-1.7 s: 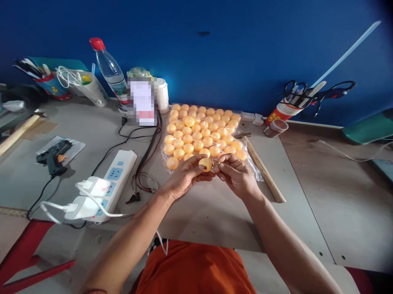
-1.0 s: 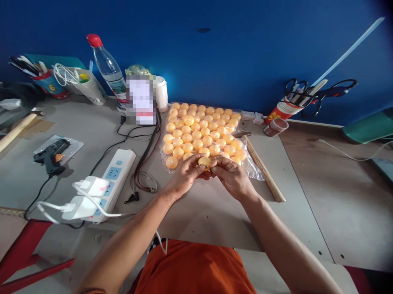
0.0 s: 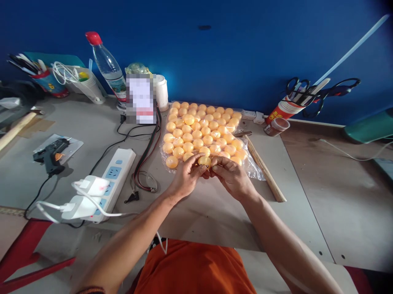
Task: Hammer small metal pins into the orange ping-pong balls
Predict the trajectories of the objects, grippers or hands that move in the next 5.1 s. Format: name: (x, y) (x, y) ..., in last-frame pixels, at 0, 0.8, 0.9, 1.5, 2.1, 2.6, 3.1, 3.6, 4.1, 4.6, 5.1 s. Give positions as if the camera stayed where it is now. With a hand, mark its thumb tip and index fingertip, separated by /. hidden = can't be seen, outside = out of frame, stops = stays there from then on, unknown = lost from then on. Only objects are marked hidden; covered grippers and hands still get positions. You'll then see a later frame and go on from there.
orange ping-pong ball with metal pins: (204, 162) (204, 163) (204, 164) (207, 164) (206, 163) (206, 164) (207, 166) (208, 169) (207, 167) (202, 170) (206, 170)
small wooden-handled hammer: (262, 164) (262, 164) (262, 164) (262, 164) (262, 164) (262, 164) (262, 164) (262, 164) (262, 164) (257, 155) (275, 148)
left hand: (211, 167)/(210, 155) (210, 168)/(207, 156) (210, 169)/(207, 157) (212, 169)/(211, 158) (206, 163)/(210, 156) (206, 162)/(211, 156) (206, 163)/(213, 161) (207, 165)/(212, 170) (210, 168)/(212, 159) (218, 177)/(208, 167) (217, 175)/(210, 166)
right hand: (212, 166)/(213, 170) (210, 168)/(211, 170) (209, 168)/(211, 170) (210, 166)/(218, 163) (206, 168)/(201, 157) (205, 168)/(200, 158) (210, 170)/(202, 156) (206, 174)/(202, 164) (229, 165)/(219, 155) (252, 153)/(256, 149) (267, 142)/(265, 144)

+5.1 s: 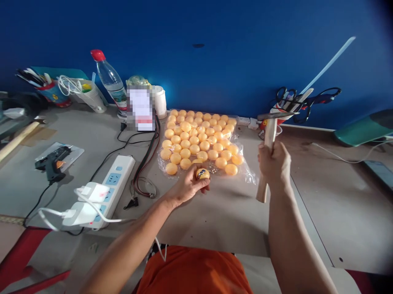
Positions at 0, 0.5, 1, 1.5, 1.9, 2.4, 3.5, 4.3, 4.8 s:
orange ping-pong ball with metal pins: (203, 175) (192, 167) (193, 167) (191, 168) (194, 170) (195, 170) (191, 171) stops
small wooden-handled hammer: (268, 153) (221, 172) (228, 169) (225, 169) (223, 175) (232, 168) (253, 152) (250, 168) (250, 168)
left hand: (213, 179)/(206, 171) (204, 168)/(197, 166) (204, 169)/(199, 162) (202, 175)/(197, 163) (202, 177)/(199, 166) (205, 178)/(198, 166) (197, 164)/(195, 167) (193, 158)/(196, 165) (197, 165)/(196, 162)
right hand: (260, 147)/(259, 148) (220, 177)/(225, 180) (221, 175)/(229, 180) (224, 176)/(231, 182) (225, 179)/(234, 184) (231, 175)/(238, 181) (249, 153)/(252, 146) (254, 151)/(250, 146) (212, 171)/(208, 174)

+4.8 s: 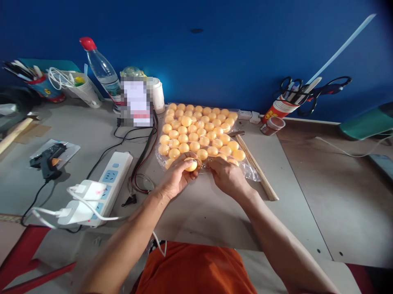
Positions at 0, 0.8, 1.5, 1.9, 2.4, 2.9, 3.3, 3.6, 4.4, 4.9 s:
orange ping-pong ball with metal pins: (190, 165) (195, 168) (198, 169) (200, 168) (202, 170) (201, 169) (201, 170) stops
left hand: (195, 160)/(195, 158) (195, 162)/(201, 161) (200, 165)/(204, 162) (203, 172)/(207, 160) (206, 174)/(207, 163) (209, 177)/(207, 163) (210, 177)/(208, 166) (210, 178)/(207, 164) (208, 178)/(203, 170) (211, 178)/(204, 171)
right hand: (211, 167)/(208, 170) (215, 169)/(213, 170) (216, 162)/(219, 163) (216, 164)/(212, 161) (219, 159)/(223, 160) (215, 168)/(216, 166) (211, 172)/(212, 172) (211, 171)/(212, 171) (212, 173)/(212, 176) (211, 173)/(211, 174)

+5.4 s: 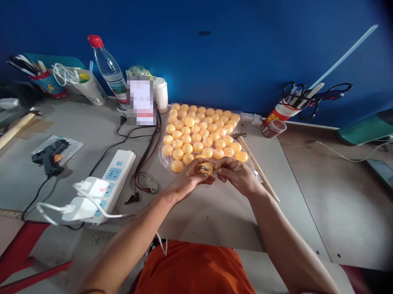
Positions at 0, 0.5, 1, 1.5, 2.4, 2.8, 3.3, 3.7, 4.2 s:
right hand: (216, 170)/(218, 170) (214, 172)/(214, 172) (213, 172)/(214, 171) (212, 172)/(213, 172) (209, 172)/(213, 172) (209, 172)/(214, 173) (208, 172)/(213, 172) (210, 169)/(215, 169) (224, 162)/(222, 163)

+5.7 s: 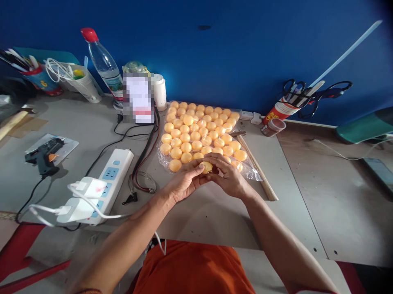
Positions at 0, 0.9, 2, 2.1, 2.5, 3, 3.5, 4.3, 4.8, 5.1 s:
orange ping-pong ball with metal pins: (206, 167) (197, 161) (182, 155) (183, 154) (178, 157) (178, 159) (183, 159) (187, 164) stops
small wooden-handled hammer: (255, 163) (250, 156) (217, 167) (217, 166) (211, 168) (209, 172) (218, 166) (227, 165) stops
left hand: (208, 165)/(212, 163) (196, 156)/(201, 150) (171, 144)/(185, 146) (173, 143)/(185, 146) (170, 143)/(183, 152) (168, 144)/(183, 156) (170, 142)/(188, 159) (186, 144)/(193, 163) stops
right hand: (207, 175)/(201, 160) (248, 156)/(245, 152) (216, 173)/(217, 175) (216, 172)/(219, 177) (212, 173)/(211, 173) (211, 174)/(208, 173) (215, 173)/(215, 174) (225, 168)/(223, 177) (226, 173)/(224, 180) (227, 173)/(226, 181)

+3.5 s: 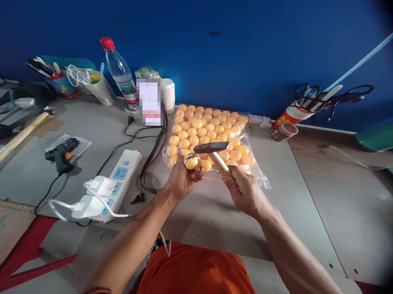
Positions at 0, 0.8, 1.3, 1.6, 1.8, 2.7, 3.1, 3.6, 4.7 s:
orange ping-pong ball with metal pins: (191, 162) (195, 167) (195, 169) (195, 168) (195, 168) (196, 170) (192, 166) (193, 166) (187, 161)
small wooden-handled hammer: (227, 171) (237, 169) (234, 172) (236, 172) (232, 176) (233, 176) (233, 173) (233, 172) (227, 177)
left hand: (179, 144)/(196, 162) (194, 147)/(201, 166) (194, 147)/(200, 164) (193, 148)/(200, 164) (191, 145)/(198, 162) (194, 147)/(201, 164) (189, 145)/(199, 163) (192, 147)/(200, 163) (181, 145)/(195, 159)
right hand: (224, 177)/(223, 179) (234, 173)/(231, 181) (234, 178)/(232, 184) (236, 178)/(234, 186) (233, 177)/(234, 185) (234, 179)/(233, 186) (233, 178)/(234, 187) (233, 175)/(233, 185) (228, 180)/(226, 181)

